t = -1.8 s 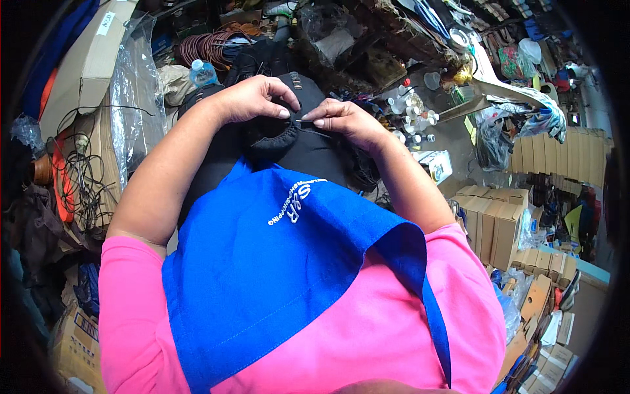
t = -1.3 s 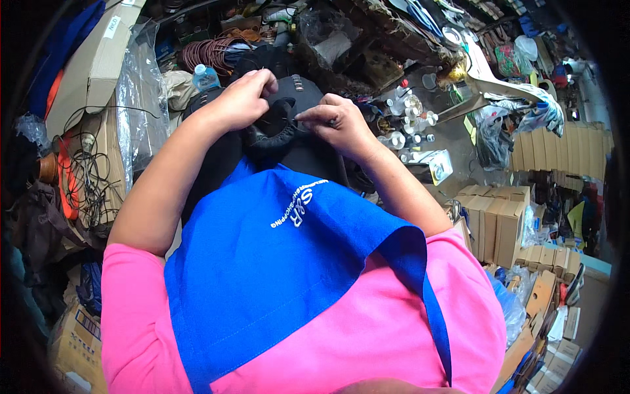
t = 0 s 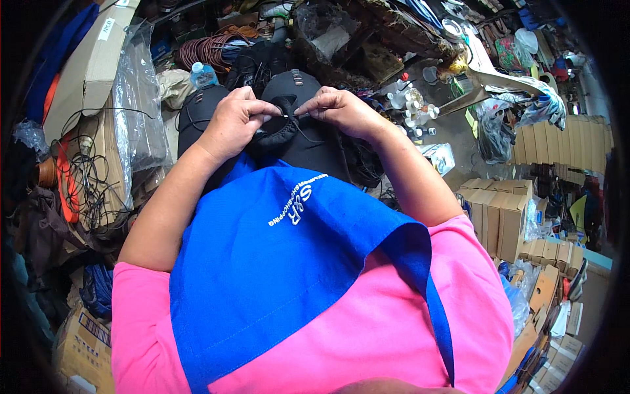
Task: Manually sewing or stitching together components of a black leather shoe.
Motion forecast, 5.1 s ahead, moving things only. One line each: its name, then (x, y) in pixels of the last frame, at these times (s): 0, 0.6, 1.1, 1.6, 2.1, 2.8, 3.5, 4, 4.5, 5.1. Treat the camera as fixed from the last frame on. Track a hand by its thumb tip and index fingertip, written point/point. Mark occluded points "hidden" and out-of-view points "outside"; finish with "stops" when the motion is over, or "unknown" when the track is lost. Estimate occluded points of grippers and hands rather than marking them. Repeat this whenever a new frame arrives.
metal sewing needle: (290, 116) (291, 114) (292, 117) (310, 109) (312, 108) (339, 107) hidden hidden hidden (294, 113)
black sewing thread: (305, 135) (304, 134) (304, 132) (301, 129) (301, 131) (305, 114) (311, 111) (310, 123) (310, 107) (334, 135)
left hand: (261, 118)/(275, 111) (266, 126)/(276, 114) (284, 120)/(282, 113) (270, 118)/(272, 113) (273, 116)/(271, 112) (176, 141)/(181, 135) (48, 171)/(48, 162) (201, 141)/(208, 109) (175, 123)/(180, 114) (282, 115)/(280, 108)
right hand: (313, 116)/(298, 113) (306, 125)/(296, 113) (296, 119)/(297, 115) (314, 130)/(318, 124) (324, 94)/(326, 88) (358, 112)/(356, 109) (417, 119)/(415, 112) (344, 127)/(337, 106) (358, 108)/(349, 101) (308, 111)/(302, 106)

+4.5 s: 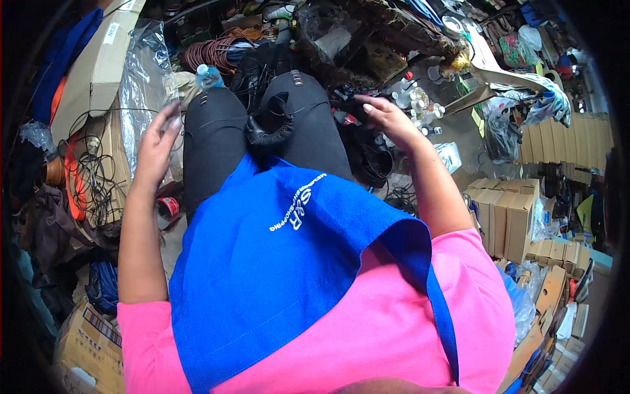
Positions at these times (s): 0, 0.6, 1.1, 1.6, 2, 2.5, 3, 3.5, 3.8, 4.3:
black leather shoe: (270, 126) (273, 132) (275, 134) (275, 138) (273, 135) (276, 128) (270, 124) (270, 124) (281, 123) (286, 129)
black sewing thread: (313, 106) (337, 134) (343, 152) (326, 139) (312, 129) (294, 116) (302, 114) (317, 115) (317, 115) (307, 121)
left hand: (180, 124)/(185, 115) (284, 114)/(282, 108) (282, 120)/(293, 112) (278, 126)/(293, 117) (283, 113)/(290, 104) (267, 131)/(266, 120) (220, 64)/(226, 93) (162, 111)/(163, 92) (269, 145)/(271, 126) (273, 152)/(268, 136)
right hand: (360, 107)/(352, 101) (310, 110)/(304, 105) (309, 125)/(304, 118) (310, 117)/(307, 115) (305, 123)/(301, 116) (305, 122)/(315, 114) (348, 72)/(347, 95) (371, 117)/(371, 103) (287, 107)/(283, 86) (292, 107)/(302, 113)

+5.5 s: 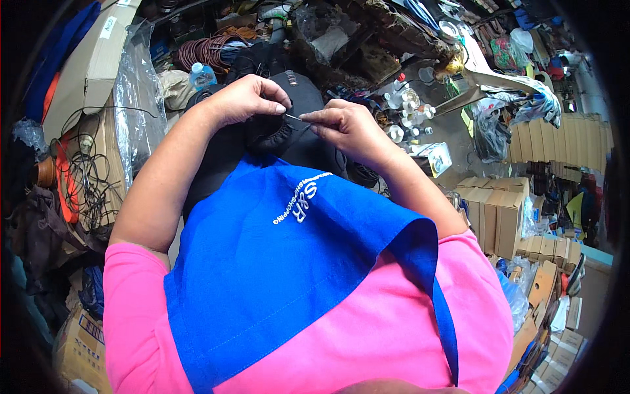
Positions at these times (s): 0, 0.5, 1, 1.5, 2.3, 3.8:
left hand: (282, 112)/(287, 108) (278, 116)/(289, 110) (278, 118)/(291, 111) (279, 117)/(292, 111) (282, 119)/(289, 113) (255, 124)/(268, 116)
right hand: (317, 130)/(307, 119) (316, 131)/(304, 121) (318, 131)/(305, 120) (313, 134)/(302, 123) (298, 127)/(297, 118) (310, 124)/(295, 119)

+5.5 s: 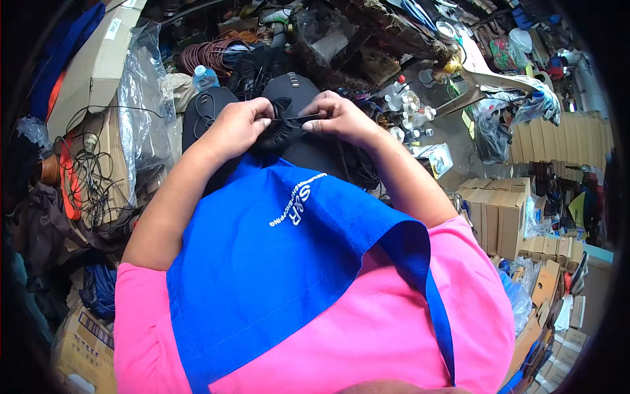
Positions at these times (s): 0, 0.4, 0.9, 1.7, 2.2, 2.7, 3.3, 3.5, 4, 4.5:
metal sewing needle: (309, 116) (311, 117) (325, 114) (344, 109) hidden hidden hidden hidden hidden (290, 120)
black sewing thread: (297, 126) (307, 131) (307, 126) (302, 120) (296, 119) (315, 134) (293, 117) (298, 115) (304, 116) (331, 140)
left hand: (268, 123)/(267, 117) (271, 122)/(272, 116) (268, 121)/(268, 117) (143, 144)/(148, 141) (162, 164)/(163, 162) (85, 147)/(79, 127) (231, 153)/(238, 115) (228, 159)/(227, 151) (219, 128)/(225, 101) (280, 120)/(281, 112)
right hand: (306, 126)/(307, 124) (318, 149)/(326, 140) (318, 102)/(318, 96) (357, 107)/(356, 106) (338, 124)/(332, 117) (431, 144)/(431, 131) (304, 117)/(316, 129) (312, 109)/(326, 120) (331, 103)/(320, 92) (302, 120)/(296, 115)

